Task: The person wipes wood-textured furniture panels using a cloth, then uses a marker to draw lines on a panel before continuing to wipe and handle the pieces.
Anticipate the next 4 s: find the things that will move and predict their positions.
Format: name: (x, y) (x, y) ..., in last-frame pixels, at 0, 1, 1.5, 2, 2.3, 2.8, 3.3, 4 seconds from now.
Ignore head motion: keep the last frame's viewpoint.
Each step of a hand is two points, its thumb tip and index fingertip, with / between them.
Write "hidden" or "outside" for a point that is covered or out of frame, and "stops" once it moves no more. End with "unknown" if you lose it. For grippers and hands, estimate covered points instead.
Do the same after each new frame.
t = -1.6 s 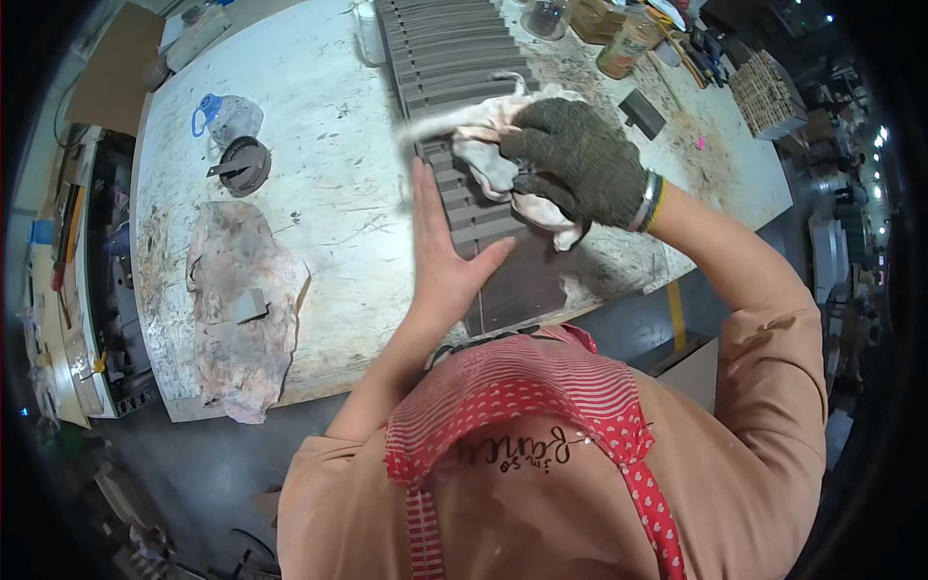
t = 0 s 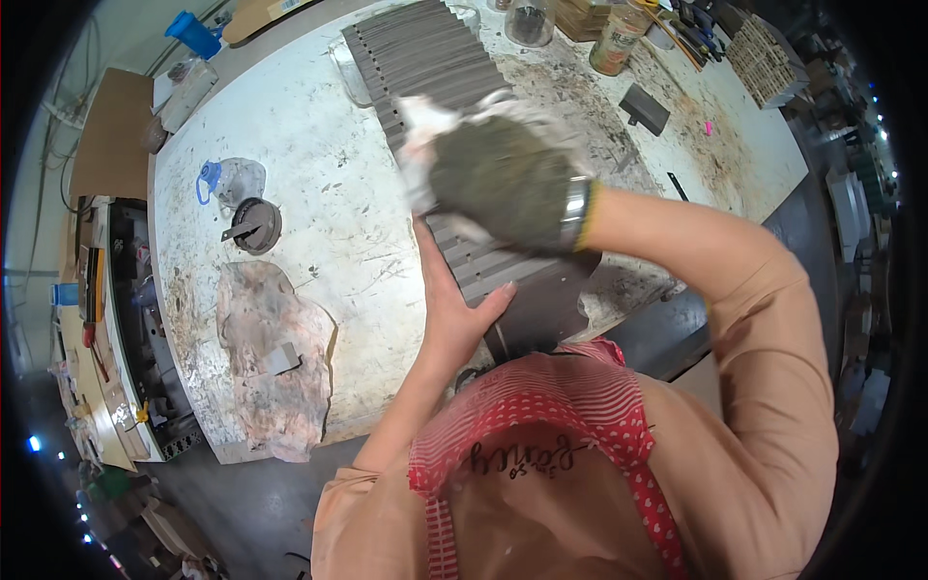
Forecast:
stained white wiping cloth: (450, 138) (457, 121) (561, 97) (538, 77) (428, 127) (401, 80) (430, 59) (451, 72)
left hand: (500, 287)/(416, 221) (442, 188)/(394, 148) (447, 186)/(399, 145) (444, 186)/(394, 147) (455, 187)/(422, 147) (427, 205)/(378, 172) (411, 192)/(379, 167) (408, 173)/(374, 137)
right hand: (465, 204)/(446, 180) (460, 162)/(432, 125) (571, 99)/(574, 93) (563, 88)/(559, 80) (467, 148)/(441, 126) (409, 139)/(406, 125) (406, 112)/(404, 97) (463, 111)/(463, 87)

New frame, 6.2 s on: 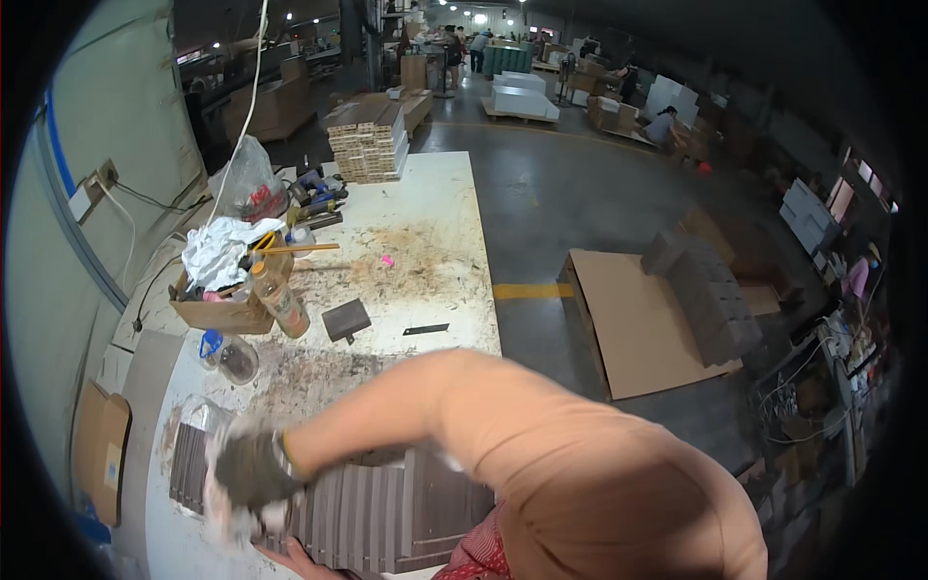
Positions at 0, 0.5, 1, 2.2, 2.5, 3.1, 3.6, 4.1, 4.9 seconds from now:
stained white wiping cloth: (228, 493) (233, 472) (228, 461) (245, 377) (228, 440) (221, 408) (219, 377) (209, 382) (205, 381)
left hand: (289, 534)/(260, 533) (287, 529)/(253, 525) (278, 533)/(245, 521) (283, 515)/(243, 512) (286, 520)/(247, 511) (286, 517)/(246, 517) (285, 512)/(243, 515) (282, 522)/(244, 516) (286, 521)/(248, 516)
right hand: (255, 498)/(241, 491) (252, 477)/(244, 467) (265, 478)/(255, 461) (242, 398)/(226, 404) (242, 440)/(234, 438) (218, 407)/(219, 403) (197, 383)/(194, 379) (184, 384)/(179, 381) (171, 401)/(182, 409)

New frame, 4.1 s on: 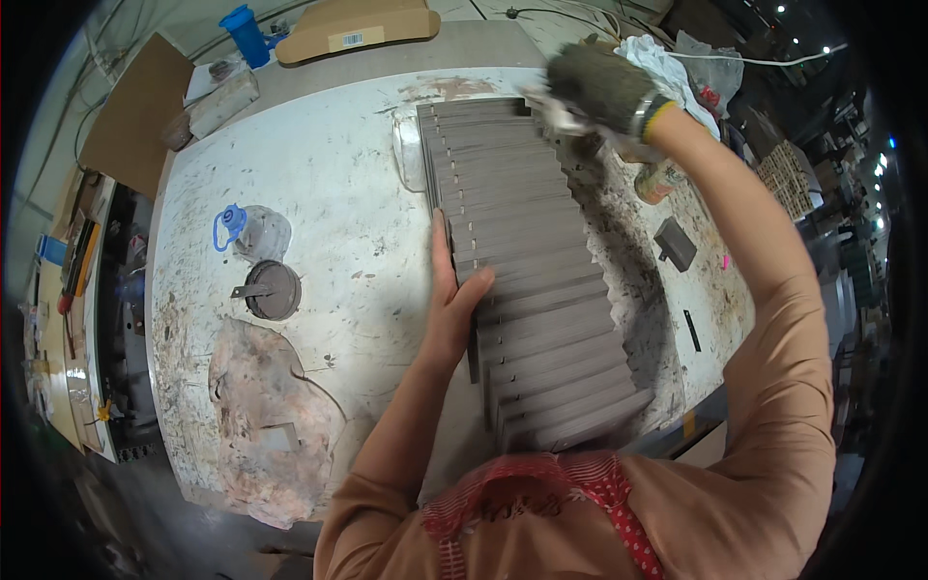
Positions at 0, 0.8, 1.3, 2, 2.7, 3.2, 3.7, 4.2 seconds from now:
stained white wiping cloth: (568, 119) (571, 115) (598, 149) (636, 238) stops
gray wood-grain panel: hidden hidden hidden hidden (490, 141) (522, 101) (739, 240) (649, 457)
left hand: (487, 270)/(443, 211) (485, 271)/(443, 216) (485, 265)/(436, 213) (449, 206)/(429, 184) (409, 126)/(421, 118) (400, 111)/(401, 97) (443, 202)/(436, 154) (528, 452)/(462, 383)
right hand: (563, 92)/(561, 86) (533, 82)/(531, 98) (591, 129)/(592, 140) (552, 175)/(542, 162) (551, 134)/(545, 111) (587, 38)/(585, 15) (802, 208)/(801, 178) (637, 425)/(626, 410)

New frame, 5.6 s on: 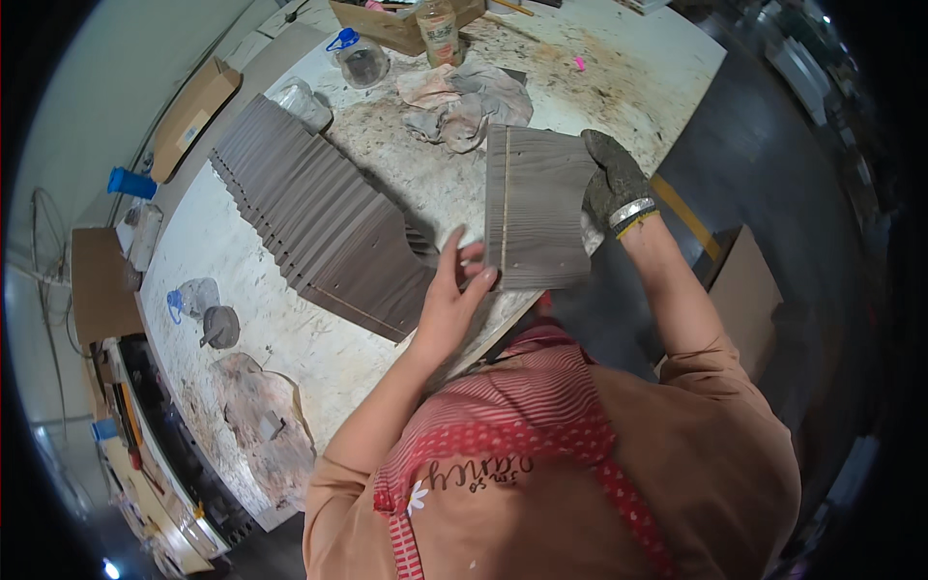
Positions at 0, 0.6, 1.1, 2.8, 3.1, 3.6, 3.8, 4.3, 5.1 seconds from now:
stained white wiping cloth: (464, 104) (464, 104) (464, 104) (464, 104) (464, 104) (464, 104) (464, 104) (464, 104) (446, 112)
gray wood-grain panel: (536, 207) (523, 213) (496, 226) stops
small cup of gray filler: hidden hidden hidden hidden hidden hidden (424, 43) (497, 162) (458, 235)
left hand: (484, 271)/(459, 229) (481, 139)/(473, 138) (509, 171)/(495, 150) (506, 186)/(490, 168) (509, 182)/(492, 164) (498, 181)/(476, 151) (497, 169)/(448, 135) (521, 171)/(470, 156) (485, 234)/(442, 233)
right hand: (590, 134)/(584, 129) (556, 265)/(549, 255) (569, 294)/(559, 287) (331, 59)/(307, 48) (354, 74)/(344, 63) (338, 35)/(338, 16) (429, 48)/(418, 31) (520, 105)/(503, 103) (481, 88)/(478, 82)

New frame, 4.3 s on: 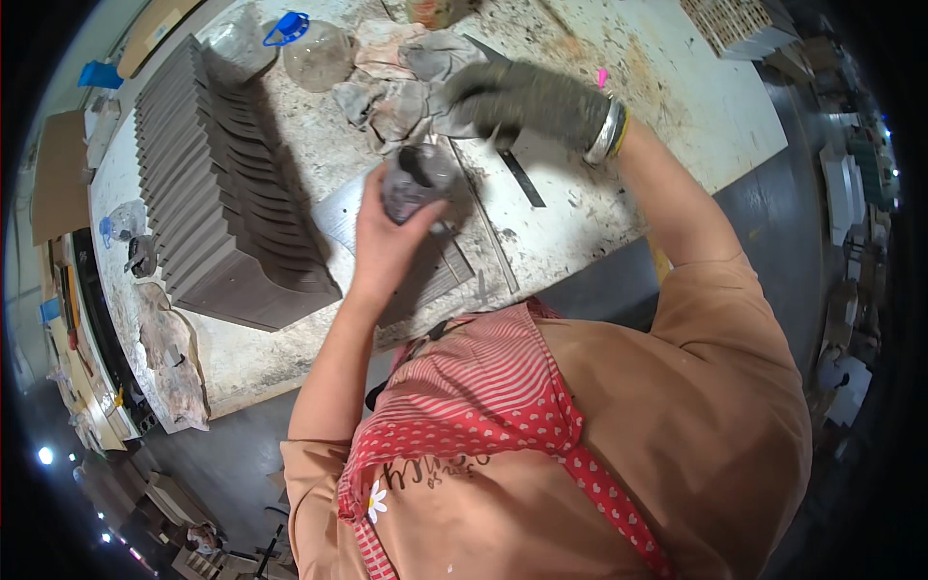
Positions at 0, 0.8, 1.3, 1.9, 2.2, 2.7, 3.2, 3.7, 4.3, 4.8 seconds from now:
stained white wiping cloth: (406, 84) (401, 86) (428, 18) (573, 68) stops
small cup of gray filler: (418, 183) (360, 239) (342, 237) (369, 238) (364, 238) (362, 242) (361, 240) (361, 251) (369, 235) (363, 240)
thin black blade: (522, 178) (522, 178) (522, 178) (522, 178) (511, 161) (594, 111) hidden hidden (468, 70) (485, 120)
left hand: (440, 205)/(391, 163) (385, 250)/(348, 227) (373, 246)/(338, 226) (398, 252)/(352, 225) (387, 250)/(343, 229) (390, 251)/(352, 227) (388, 247)/(350, 227) (382, 261)/(350, 249) (394, 245)/(357, 222) (390, 247)/(350, 222)
right hand: (465, 130)/(456, 110) (452, 71)/(456, 59) outside (528, 170)/(537, 158) (528, 175)/(529, 175) (600, 117)/(591, 98) outside outside (501, 69)/(478, 42) (478, 81)/(471, 79)

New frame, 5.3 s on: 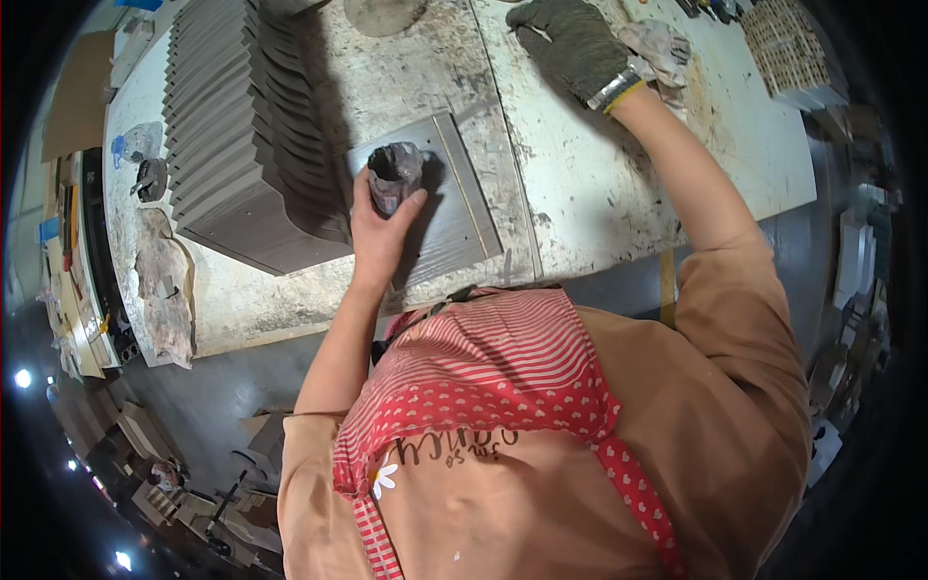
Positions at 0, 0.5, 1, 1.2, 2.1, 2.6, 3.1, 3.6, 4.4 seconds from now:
small cup of gray filler: (394, 177) (418, 196) (431, 248) (437, 258) (425, 271) (430, 269) (424, 265) (424, 273) (440, 225)
thin black blade: (552, 159) (555, 220) (557, 260) (505, 292) (442, 303) (439, 294) (437, 292) (446, 291) (460, 289)
left hand: (421, 192)/(387, 165) (439, 214)/(407, 162) (433, 268)/(425, 211) (428, 272)/(431, 224) (412, 282)/(425, 244) (419, 280)/(427, 238) (412, 276)/(421, 236) (406, 276)/(421, 243) (424, 238)/(431, 189)
right hand: (530, 39)/(525, 24) (560, 234)/(567, 238) (565, 283)/(567, 262) (542, 298)/(538, 263) (486, 318)/(471, 283) (480, 307)/(465, 273) (462, 307)/(462, 282) (458, 315)/(459, 289) (530, 290)/(515, 275)

